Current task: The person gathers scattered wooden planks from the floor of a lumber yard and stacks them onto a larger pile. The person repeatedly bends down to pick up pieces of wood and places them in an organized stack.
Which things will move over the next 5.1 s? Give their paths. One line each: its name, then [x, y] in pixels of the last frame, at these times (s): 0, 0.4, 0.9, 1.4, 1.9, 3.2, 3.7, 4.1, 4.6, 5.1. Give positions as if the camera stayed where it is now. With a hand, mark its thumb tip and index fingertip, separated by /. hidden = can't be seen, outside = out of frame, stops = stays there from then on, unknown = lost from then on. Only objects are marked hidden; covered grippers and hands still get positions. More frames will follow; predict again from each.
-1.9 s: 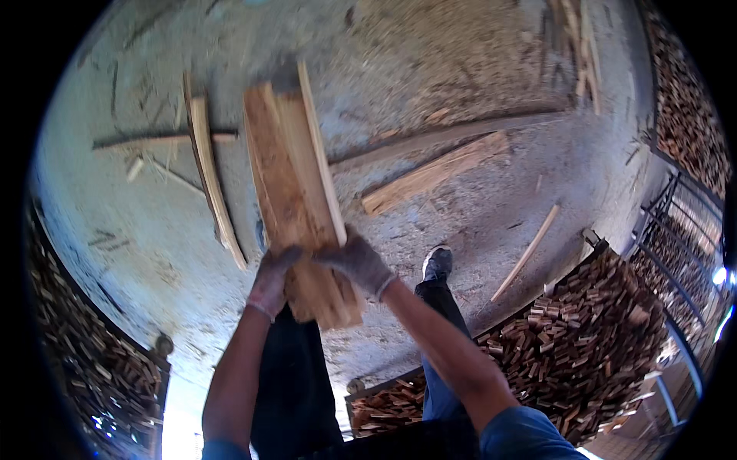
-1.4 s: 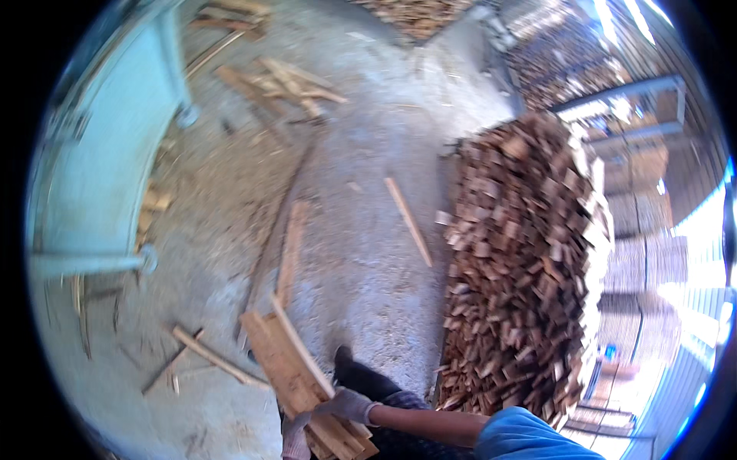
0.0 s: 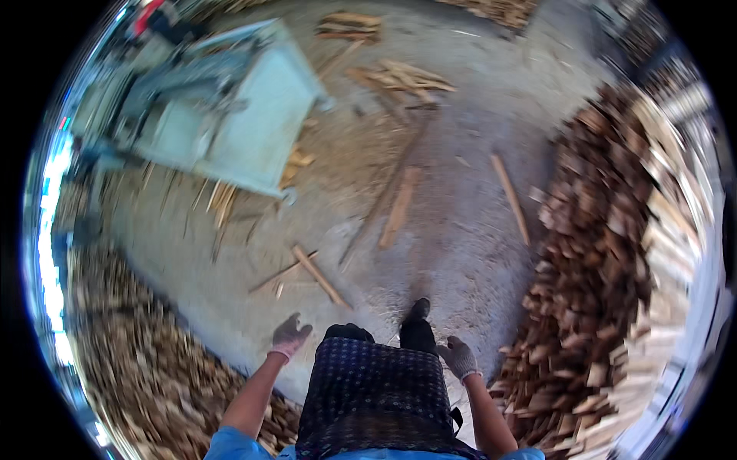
bark-edged wooden slat: [321, 277] [321, 277] [321, 277] [314, 283] [235, 284] [145, 202] hidden hidden hidden hidden
thin wooden stick: [282, 273] [282, 273] [282, 273] [293, 290] [231, 263] hidden hidden hidden hidden hidden
thin bark sliver: hidden hidden hidden hidden [241, 226] [241, 226] [241, 226] [243, 229] [211, 249] [195, 272]
dark brown wood strip: hidden hidden hidden hidden hidden hidden hidden [248, 160] [222, 238] [192, 264]
left hand: [310, 331]/[296, 319] [306, 365]/[298, 358] [287, 318]/[275, 305] [290, 303]/[287, 299] [242, 305]/[249, 305] [207, 282]/[217, 285] [220, 257]/[230, 261] [247, 227]/[253, 230] [218, 242]/[226, 244] [198, 263]/[199, 266]
right hand: [435, 346]/[447, 339] [422, 324]/[435, 313] [327, 307]/[335, 289] [317, 304]/[325, 295] [241, 327]/[250, 315] [158, 202]/[163, 194] [243, 196]/[248, 178] [253, 177]/[260, 176] [217, 258]/[227, 257] [259, 186]/[264, 165]

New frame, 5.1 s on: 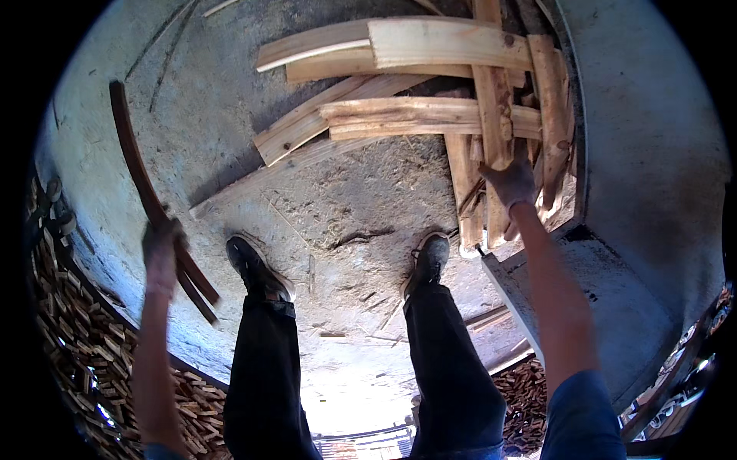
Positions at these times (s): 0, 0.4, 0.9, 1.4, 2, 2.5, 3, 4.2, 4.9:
thin bark sliver: [184, 285] [223, 286] hidden hidden hidden hidden hidden hidden hidden
dark brown wood strip: [150, 201] [196, 190] [113, 25] hidden hidden hidden hidden hidden hidden
orange-brown plank: [495, 115] [441, 177] [327, 171] [315, 169] [230, 218] [207, 155] [201, 141] hidden hidden
wide pale plank with a knot: [449, 44] [449, 44] [449, 44] [449, 44] [343, 132] [234, 137] [227, 102] hidden hidden
ridged wooden plank: [426, 117] [426, 117] [426, 117] [426, 117] [426, 117] [421, 112] [264, 154] [291, 200] [291, 200]
long pale plank: [334, 40] [334, 40] [334, 40] [334, 40] [334, 40] [334, 40] [365, 32] [230, 148] [230, 148]
long tan plank: [357, 69] [357, 69] [357, 69] [357, 69] [357, 69] [357, 69] [391, 57] [211, 175] [211, 175]
rough bark-covered slab: [553, 115] [553, 115] [553, 115] [553, 115] [553, 115] [553, 115] [553, 115] [553, 115] [483, 220]
knotted tan plank: hidden hidden hidden hidden [477, 42] [477, 42] [477, 42] [477, 42] [485, 101]
left hand: [176, 221]/[169, 208] [216, 205]/[213, 203] [130, 21]/[129, 19] [300, 179]/[321, 134] [217, 295]/[200, 270] [259, 185]/[217, 169] [279, 198]/[246, 176] [377, 231]/[346, 191] [432, 246]/[411, 223]
right hand: [479, 171]/[518, 148] [431, 217]/[460, 196] [371, 216]/[384, 194] [378, 161]/[386, 126] [341, 177]/[326, 170] [429, 116]/[424, 86] [350, 90]/[342, 31] [501, 152]/[532, 132] [477, 140]/[511, 137]

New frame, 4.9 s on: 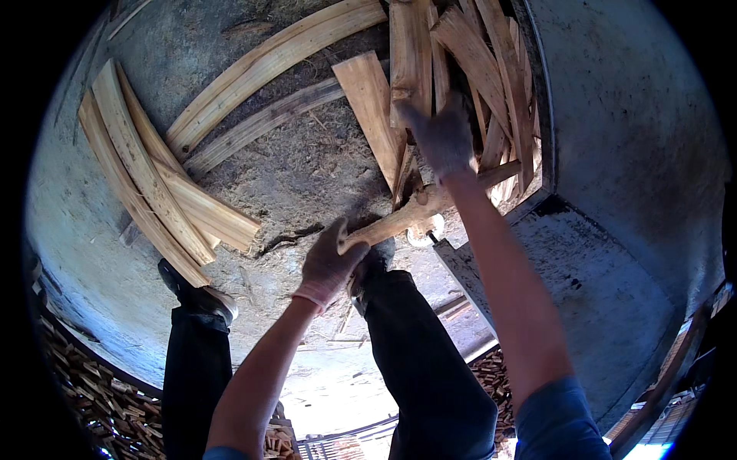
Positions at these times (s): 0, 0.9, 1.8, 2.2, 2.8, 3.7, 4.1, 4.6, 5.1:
rough bark-covered slab: [426, 204] [378, 220] stops
flat reddish plank: [374, 115] [149, 174] [126, 155] [129, 169] [129, 169] hidden hidden hidden hidden
knotted tan plank: [410, 58] [209, 159] [159, 139] [157, 137] [157, 137] hidden hidden hidden hidden
long wide grained plank: [267, 60] [267, 60] [242, 51] [201, 190] [208, 96] stops
broad wooden board: [474, 63] [474, 63] [474, 63] [474, 63] [481, 65] [162, 173] [142, 118] stops
bunch of narrow planks: hidden hidden hidden hidden hidden [507, 96] [493, 91] [494, 89] [256, 169]
left hand: [366, 242]/[342, 216] [122, 162]/[144, 146] [206, 229]/[182, 184] [175, 280]/[152, 248] [240, 351]/[211, 308] [171, 214]/[170, 197] [231, 239]/[199, 195] [293, 254]/[272, 213] [198, 181]/[240, 151]
right hand: [407, 106]/[454, 100] [311, 309]/[321, 250] [285, 53]/[278, 20] [202, 222]/[247, 193] [480, 96]/[523, 71] [432, 139]/[486, 110] [479, 124]/[508, 111] [482, 117]/[505, 102] [262, 195]/[272, 146]

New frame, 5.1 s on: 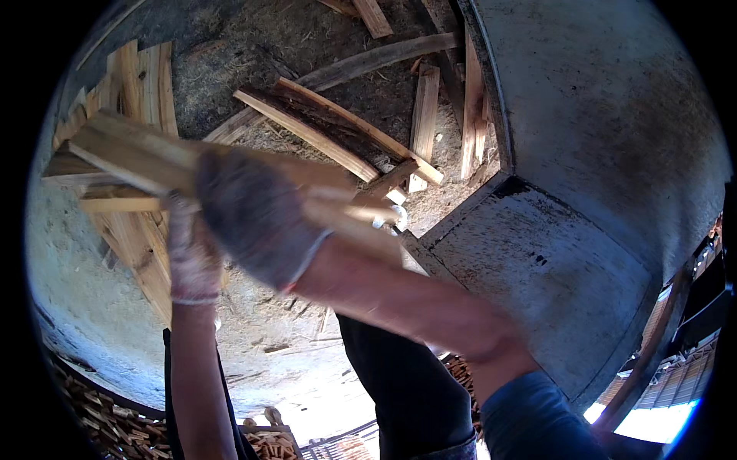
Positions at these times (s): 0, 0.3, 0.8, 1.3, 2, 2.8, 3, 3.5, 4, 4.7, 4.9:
rough bark-covered slab: [386, 186] [386, 186] [386, 186] [331, 222] [307, 181] [295, 189] [266, 203] [181, 320] [102, 389] hidden hidden
bunch of narrow planks: [219, 184] [137, 242] [148, 240] [133, 226] stops
bark-edged wooden slat: [359, 124] [359, 124] [345, 112] [297, 118] [329, 183] hidden hidden hidden hidden hidden hidden
narrow pale slat: [309, 135] [309, 135] [309, 135] [299, 144] [324, 181] [264, 87] [205, 76] [82, 208] hidden hidden hidden
long thin wooden slat: [473, 103] [473, 103] [473, 103] [473, 103] [473, 103] [417, 120] [346, 112] [211, 310] [112, 423] hidden hidden
left hand: [168, 202]/[203, 169] [85, 259]/[105, 230] [103, 200]/[62, 201] [342, 244]/[312, 200] [318, 209]/[309, 176] [297, 218]/[280, 185] [258, 207]/[257, 184] [193, 316]/[194, 262] [127, 416]/[115, 348] unknown
right hand: [225, 208]/[229, 162] [130, 294]/[124, 231] [360, 142]/[380, 124] [322, 164]/[329, 136] [296, 202]/[294, 148] [393, 156]/[409, 160] [331, 187]/[339, 188] [253, 356]/[276, 313] [193, 433]/[205, 384] unknown

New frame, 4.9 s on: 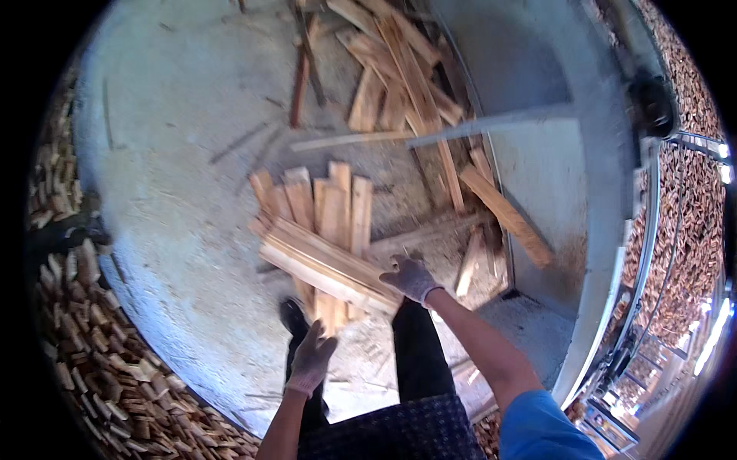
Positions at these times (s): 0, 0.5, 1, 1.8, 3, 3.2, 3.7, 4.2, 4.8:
short tan board: [507, 215] [472, 227] [432, 231] [348, 233] [331, 213] [334, 217] hidden hidden hidden
short narrow plank: [470, 261] [470, 261] [470, 261] [461, 261] [359, 234] [359, 234] hidden hidden hidden
large bundle of wooden planks: hidden hidden hidden hidden hidden hidden [312, 263] [314, 273] [337, 307]
left hand: [335, 338]/[320, 318] [382, 341]/[369, 328] [381, 326]/[367, 314] [376, 257]/[367, 233] [288, 275]/[275, 275] [280, 278]/[285, 276] [279, 289]/[288, 284] [275, 294]/[281, 288] [321, 350]/[316, 339]
right hand: [380, 274]/[393, 260] [471, 245]/[488, 231] [430, 244]/[431, 238] [456, 253]/[475, 255] [359, 236]/[366, 237] [363, 221]/[360, 229] [329, 261]/[334, 244] [331, 260]/[326, 260] [382, 306]/[374, 300]

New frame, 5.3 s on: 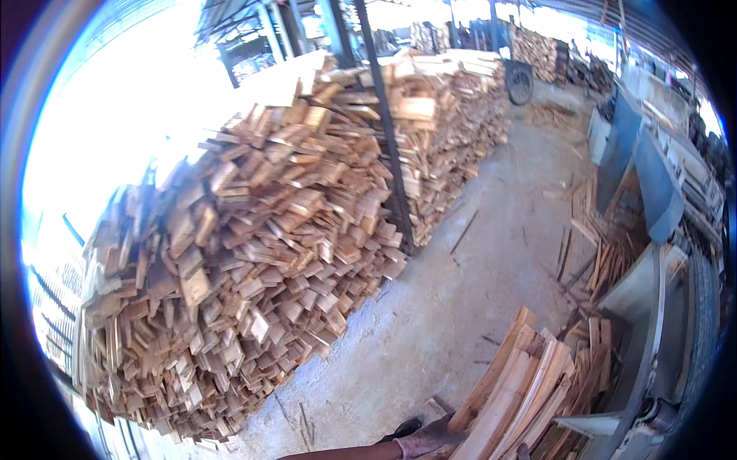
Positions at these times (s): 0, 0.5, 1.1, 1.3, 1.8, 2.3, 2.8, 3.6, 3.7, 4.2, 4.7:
large bundle of wooden planks: [518, 397] [520, 364] [236, 296] [148, 293] [132, 300] [152, 303] [132, 304] [129, 289] [129, 289] hidden hidden
left hand: [472, 431]/[467, 416] [469, 435]/[463, 404] [72, 376]/[93, 353] unknown
right hand: [523, 447]/[511, 443] [552, 421]/[531, 414] [87, 372]/[112, 343] unknown

